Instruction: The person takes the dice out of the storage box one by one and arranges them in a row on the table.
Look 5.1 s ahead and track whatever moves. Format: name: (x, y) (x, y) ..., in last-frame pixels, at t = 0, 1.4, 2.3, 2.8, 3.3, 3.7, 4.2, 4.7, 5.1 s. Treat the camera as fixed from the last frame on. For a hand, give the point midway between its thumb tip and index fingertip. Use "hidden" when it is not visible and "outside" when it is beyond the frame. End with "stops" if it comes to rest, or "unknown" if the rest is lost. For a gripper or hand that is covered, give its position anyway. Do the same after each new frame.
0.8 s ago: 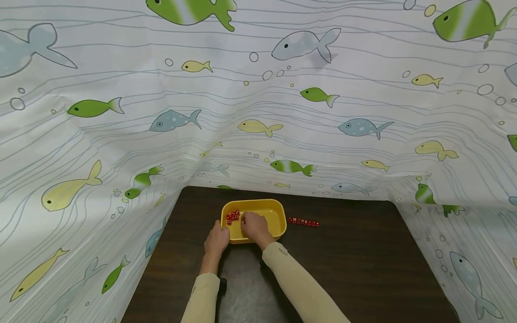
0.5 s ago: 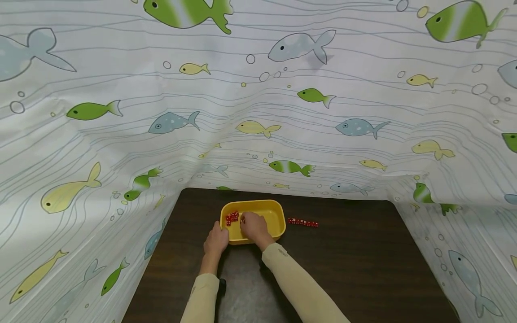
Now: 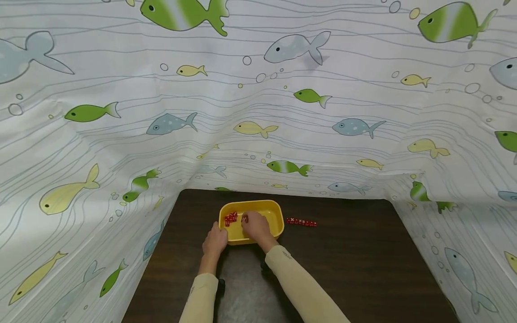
red die: (244, 219) (264, 215) (283, 210) (296, 210) (307, 211) (314, 214) (320, 219) stops
right hand: (238, 223) (258, 216) (278, 211) (293, 211) (303, 212) (311, 215) (318, 220) stops

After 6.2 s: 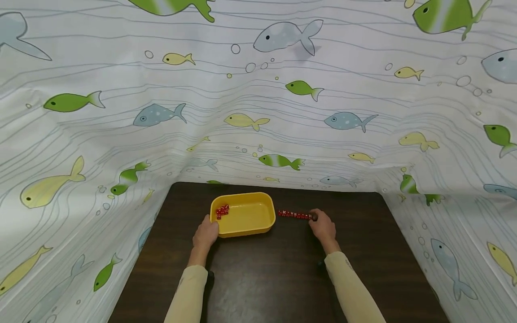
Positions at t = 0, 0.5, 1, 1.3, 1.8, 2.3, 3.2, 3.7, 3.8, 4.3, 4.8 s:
red die: hidden hidden hidden hidden hidden hidden (227, 216) (229, 215) (229, 214) (233, 210) (243, 205)
right hand: (307, 218) (310, 213) (275, 203) (254, 203) (232, 211) (223, 215) (222, 220) (223, 220) (223, 220) (228, 213) (236, 208)

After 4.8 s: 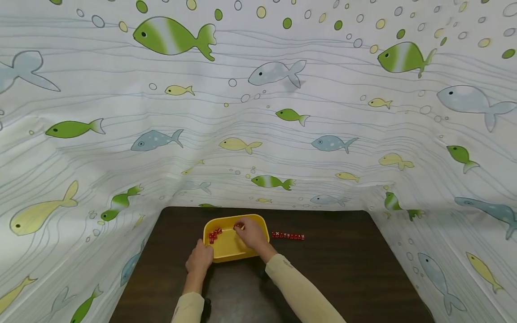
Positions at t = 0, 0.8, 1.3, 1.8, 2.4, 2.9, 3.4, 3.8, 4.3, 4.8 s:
red die: (236, 227) (255, 222) (269, 220) (283, 220) (302, 223) (311, 227) (311, 233) stops
right hand: (229, 230) (251, 223) (265, 221) (279, 222) (299, 224) (309, 228) (307, 235) (306, 238) stops

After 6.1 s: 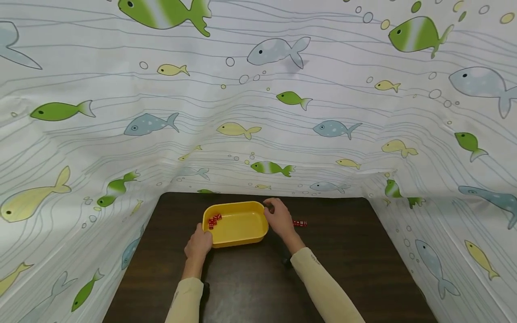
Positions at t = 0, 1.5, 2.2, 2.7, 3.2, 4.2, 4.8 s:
right hand: (260, 207) (209, 229) (207, 232) (207, 232) (205, 233) (211, 234) (217, 227)

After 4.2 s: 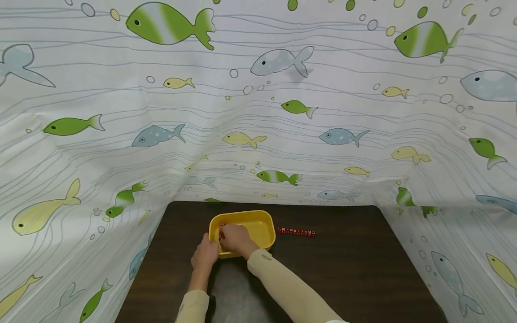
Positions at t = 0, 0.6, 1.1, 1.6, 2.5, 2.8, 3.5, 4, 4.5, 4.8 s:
red die: (221, 234) (229, 232) (235, 227) (250, 226) (277, 217) (286, 217) (311, 217) (319, 229) stops
right hand: (217, 243) (223, 236) (231, 230) (245, 229) (273, 219) (282, 220) (308, 220) (317, 231) stops

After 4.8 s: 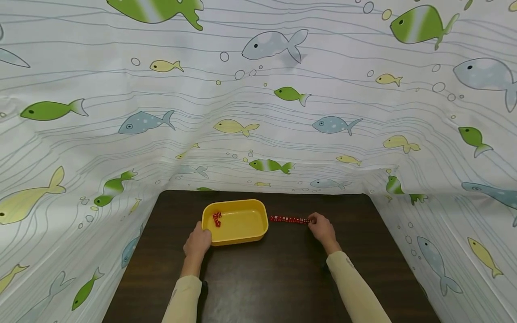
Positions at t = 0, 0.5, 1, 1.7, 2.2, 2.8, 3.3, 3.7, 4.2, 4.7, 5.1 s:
red die: (218, 224) (218, 224) (218, 224) (218, 224) (218, 224) (218, 224) (218, 224) (217, 225) (218, 225) (222, 224) (228, 219)
right hand: (306, 223) (309, 220) (290, 209) (242, 213) (224, 223) (217, 227) (215, 230) (214, 230) (214, 230) (217, 228) (223, 223)

